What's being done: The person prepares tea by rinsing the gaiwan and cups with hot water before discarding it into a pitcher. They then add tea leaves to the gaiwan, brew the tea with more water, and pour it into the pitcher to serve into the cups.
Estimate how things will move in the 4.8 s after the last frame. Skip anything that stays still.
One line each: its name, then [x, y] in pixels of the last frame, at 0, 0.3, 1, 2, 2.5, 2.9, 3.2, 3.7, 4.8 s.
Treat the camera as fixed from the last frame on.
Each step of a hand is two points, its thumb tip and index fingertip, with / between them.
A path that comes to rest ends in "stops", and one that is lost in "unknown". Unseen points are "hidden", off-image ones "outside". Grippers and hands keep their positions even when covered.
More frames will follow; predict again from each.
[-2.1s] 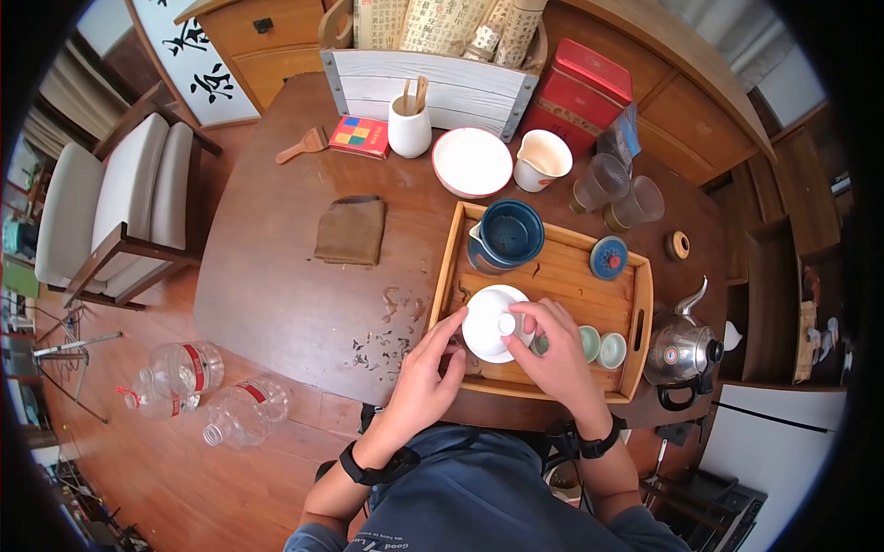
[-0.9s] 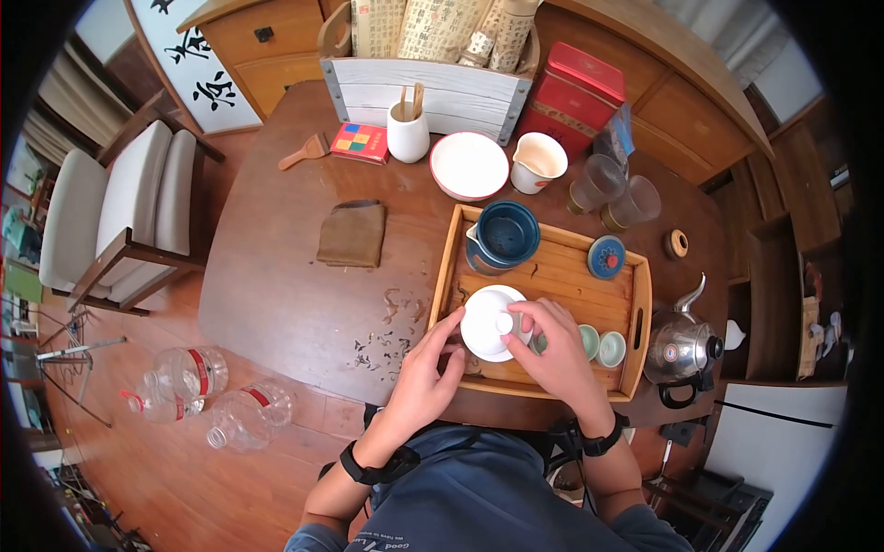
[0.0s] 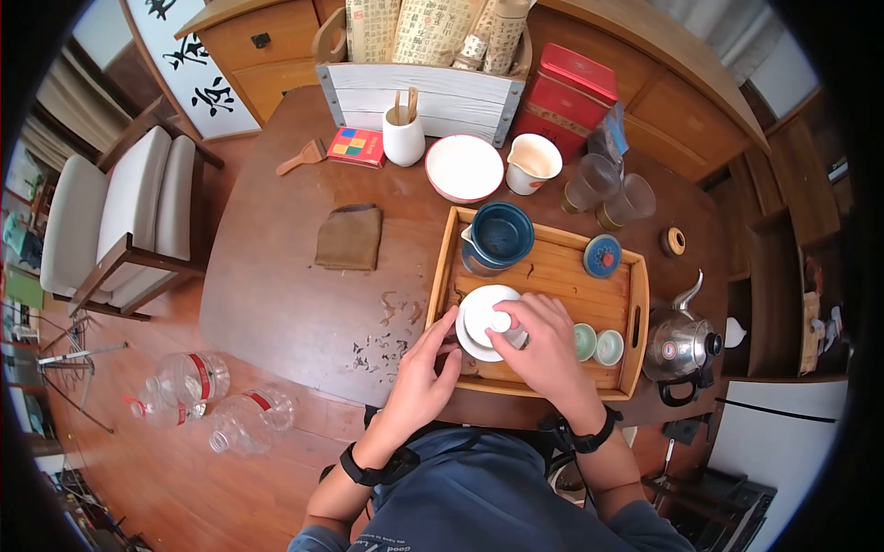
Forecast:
white gaiwan lid: [493, 317] [499, 317] [525, 299] [502, 320] [493, 320] [499, 314] [500, 316] [495, 320] [492, 322]
right hand: [490, 333]/[499, 311] [499, 332]/[506, 312] [522, 313]/[533, 297] [502, 332]/[509, 312] [488, 333]/[495, 315] [497, 330]/[499, 312] [500, 331]/[500, 310] [493, 333]/[496, 313] [489, 338]/[496, 311]

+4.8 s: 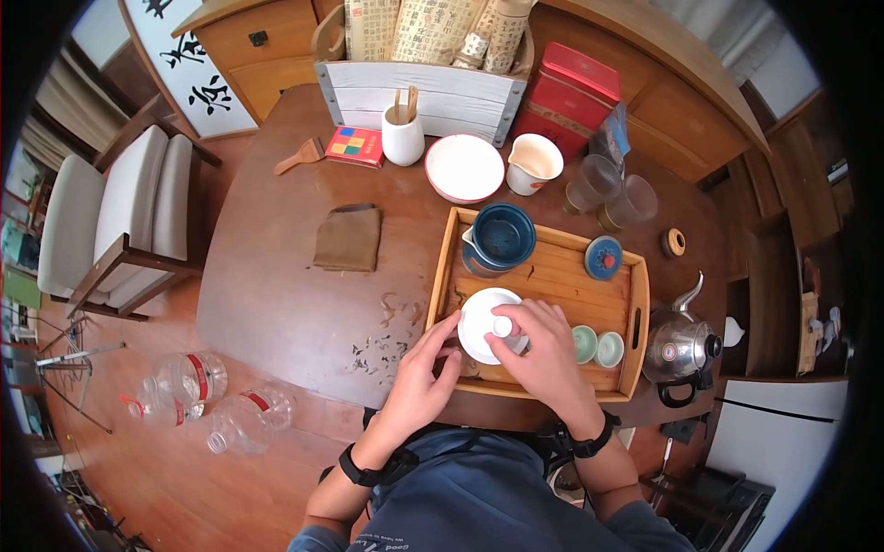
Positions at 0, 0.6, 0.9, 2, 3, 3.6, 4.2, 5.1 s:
blue lid with red knob: [604, 258] [604, 258] [604, 258] [604, 258] [584, 240] [498, 230] [500, 235] [527, 193]
blue ceramic infuser cup: [503, 233] [503, 233] [503, 233] [503, 233] [503, 233] [503, 233] [497, 241] [520, 206]
right hand: [490, 340]/[497, 313] [564, 341]/[571, 336] [613, 344]/[625, 358] [618, 308]/[631, 295] [588, 247]/[595, 238] [506, 237]/[510, 222] [498, 270]/[486, 208] [518, 234]/[508, 169]

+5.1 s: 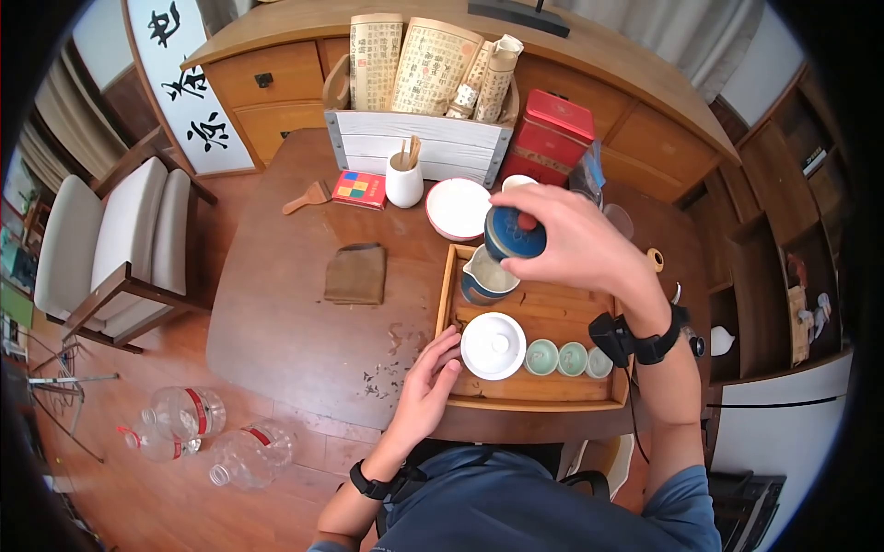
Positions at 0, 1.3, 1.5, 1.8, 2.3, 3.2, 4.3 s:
white gaiwan lid: [495, 345] [495, 345] [495, 345] [495, 345] [495, 345] [495, 345] [546, 318]
blue lid with red knob: [518, 228] [498, 262] stops
blue ceramic infuser cup: [512, 239] [494, 268] stops
right hand: [512, 262]/[502, 209] [495, 291]/[481, 242] [494, 290]/[480, 242] [492, 293]/[481, 243] [490, 295]/[479, 243] [496, 289]/[489, 231] [548, 335]/[552, 317]

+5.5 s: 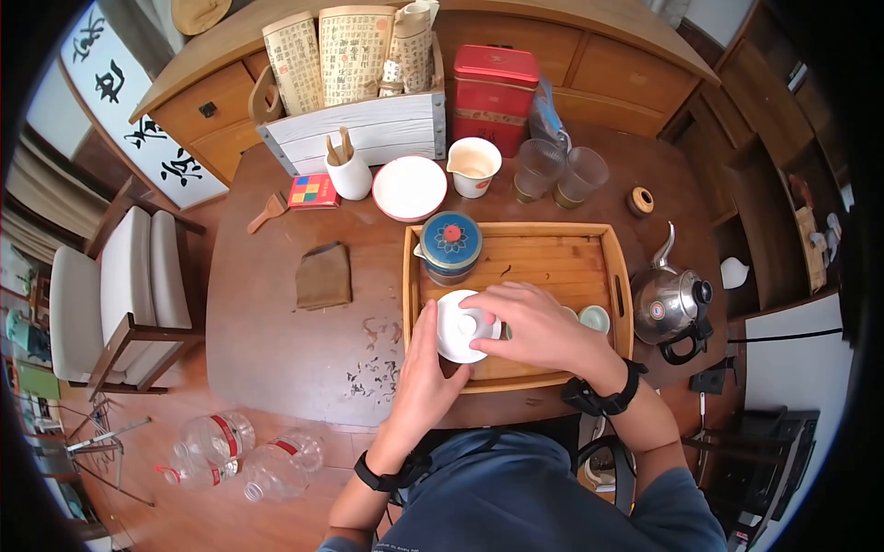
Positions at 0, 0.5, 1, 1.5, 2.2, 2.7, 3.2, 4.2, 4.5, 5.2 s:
white gaiwan lid: [466, 326] [470, 320] [467, 326] [465, 325] [487, 329] [524, 329] [551, 339] [563, 346] [563, 345] [566, 338]
white gaiwan bowl: [464, 328] [469, 326] [465, 328] [463, 328] [483, 331] [520, 331] [543, 333] [558, 340] stops
left hand: [466, 363]/[430, 298] [471, 360]/[438, 292] [467, 361]/[438, 300] [463, 364]/[429, 310] [473, 373]/[448, 332] [505, 373]/[493, 330] [522, 379]/[526, 340] [534, 401]/[539, 355] [536, 401]/[541, 354] [543, 399]/[547, 347]
right hand: [477, 342]/[468, 308] [475, 335]/[470, 312] [482, 365]/[460, 301] [475, 366]/[453, 299] [480, 380]/[474, 306] [505, 381]/[510, 307] [531, 382]/[538, 314] [550, 387]/[550, 329] [553, 385]/[552, 327] [562, 373]/[553, 323]

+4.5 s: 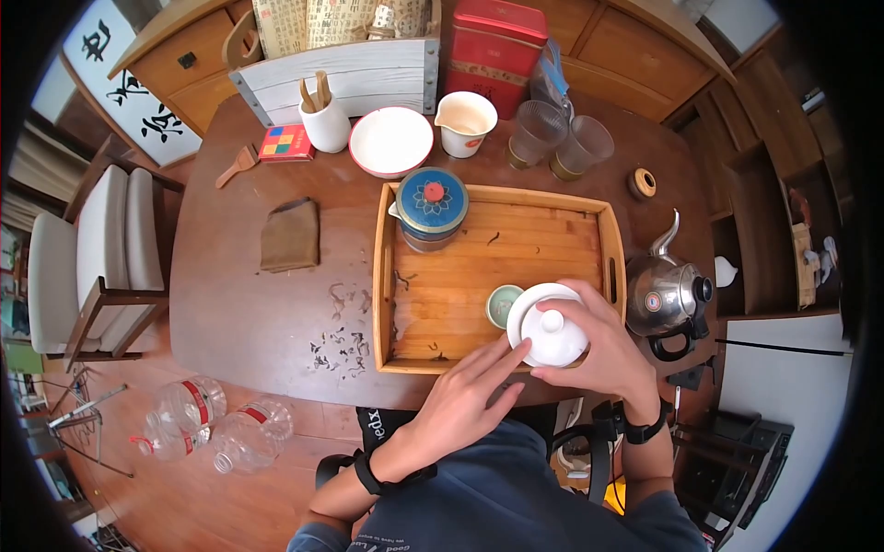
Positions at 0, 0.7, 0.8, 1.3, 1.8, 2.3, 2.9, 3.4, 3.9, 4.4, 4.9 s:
white gaiwan lid: [552, 330] [556, 323] [555, 323] [554, 321] [547, 318] [557, 322] [603, 331] [596, 326] stops
white gaiwan bowl: [547, 324] [550, 318] [550, 318] [546, 315] [539, 313] [549, 315] [596, 325] [590, 321] stops
right hand: [538, 375]/[542, 310] [549, 363]/[544, 305] [549, 362]/[544, 305] [547, 359]/[539, 304] [543, 359]/[533, 305] [546, 363]/[542, 302] [587, 371]/[592, 311] [586, 364]/[585, 310] [586, 362]/[579, 309] [589, 363]/[580, 308] [588, 361]/[588, 304]

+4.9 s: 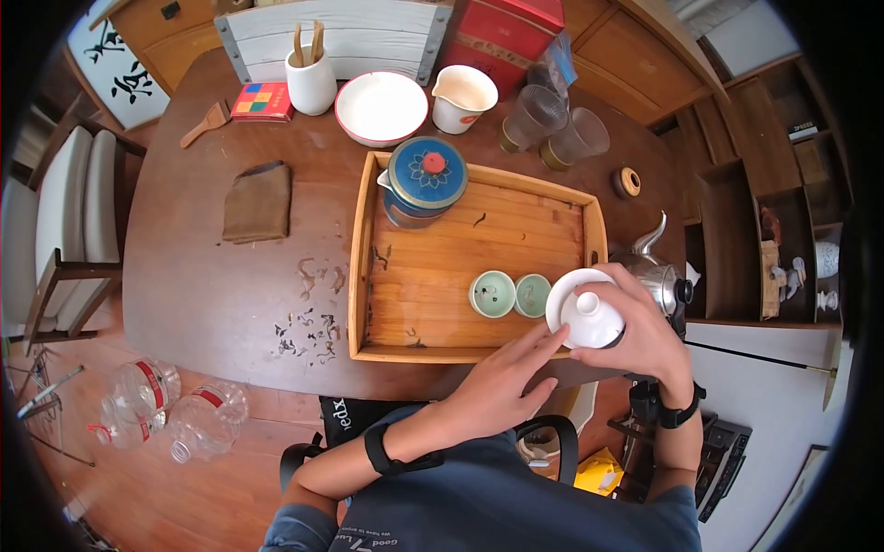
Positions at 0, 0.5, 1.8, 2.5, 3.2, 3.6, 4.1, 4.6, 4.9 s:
white gaiwan lid: [590, 315] [616, 331] [616, 309] [621, 315] [490, 298] [409, 288] [419, 286] [426, 286] [427, 285]
white gaiwan bowl: [583, 309] [610, 325] [607, 305] [613, 311] [486, 301] [417, 295] [417, 289] [426, 287] [426, 287]
left hand: [553, 386]/[568, 321] [580, 391]/[596, 332] [584, 388]/[600, 316] [582, 381]/[601, 319] [464, 371]/[437, 295] [411, 359]/[384, 295] [399, 348]/[383, 294] [418, 309]/[414, 260] [420, 306]/[420, 265]
right hand: [578, 354]/[581, 297] [600, 363]/[610, 313] [612, 348]/[608, 299] [608, 354]/[612, 298] [484, 360]/[479, 275] [426, 341]/[413, 252] [427, 338]/[418, 249] [500, 330]/[506, 271] [485, 320]/[486, 267]

